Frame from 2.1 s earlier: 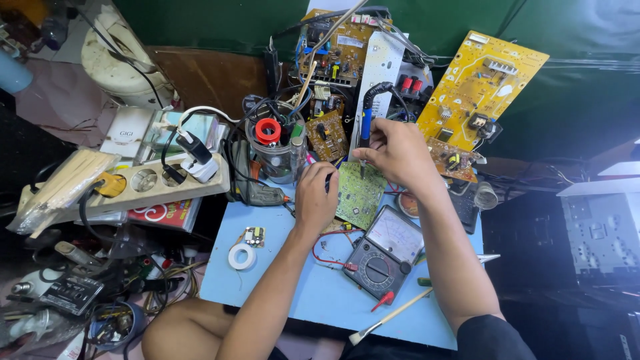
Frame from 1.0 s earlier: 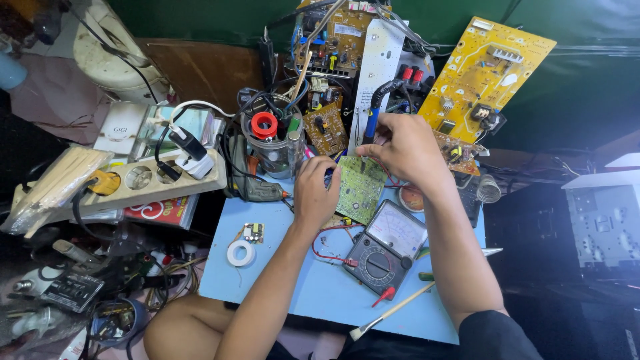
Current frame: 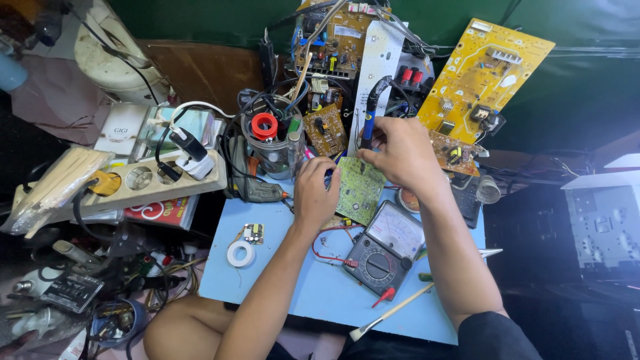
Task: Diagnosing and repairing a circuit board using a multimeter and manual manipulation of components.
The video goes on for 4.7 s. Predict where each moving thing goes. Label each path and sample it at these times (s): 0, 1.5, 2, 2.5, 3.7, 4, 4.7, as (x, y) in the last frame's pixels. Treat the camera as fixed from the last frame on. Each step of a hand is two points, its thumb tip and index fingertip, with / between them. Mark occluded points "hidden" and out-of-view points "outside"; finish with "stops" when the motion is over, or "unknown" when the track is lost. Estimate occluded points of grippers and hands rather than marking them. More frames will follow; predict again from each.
blue-handled soldering iron: (368, 128) (382, 126) (384, 122) (385, 124) (382, 121) (380, 124) (379, 128)
right hand: (362, 154)/(370, 145) (373, 150)/(378, 140) (375, 146)/(383, 139) (374, 146)/(383, 140) (372, 145)/(383, 141) (369, 149)/(382, 144) (369, 151)/(385, 146)

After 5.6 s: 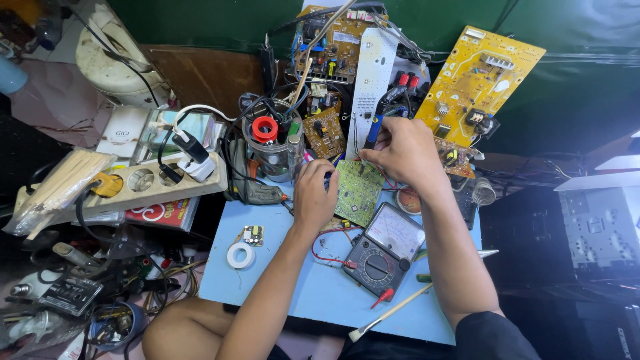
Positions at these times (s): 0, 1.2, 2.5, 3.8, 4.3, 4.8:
right hand: (365, 156)/(380, 149) (365, 156)/(374, 146) (356, 155)/(368, 143) (365, 152)/(378, 148) stops

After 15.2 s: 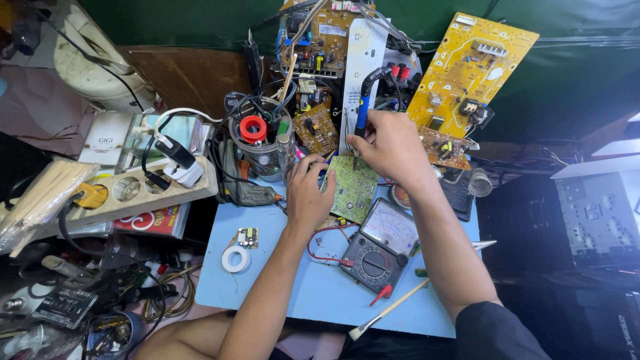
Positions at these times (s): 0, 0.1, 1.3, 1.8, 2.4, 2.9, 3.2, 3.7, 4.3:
blue-handled soldering iron: (362, 115) (363, 114) (362, 118) (361, 119) (362, 120) (362, 120) (360, 121) (361, 123) (369, 127)
right hand: (353, 141)/(364, 140) (354, 140)/(365, 140) (349, 144)/(364, 144) (352, 145)/(364, 144) (352, 144)/(365, 144) (352, 145)/(365, 145) (352, 147)/(362, 145) (352, 150)/(361, 145) (356, 156)/(363, 143)

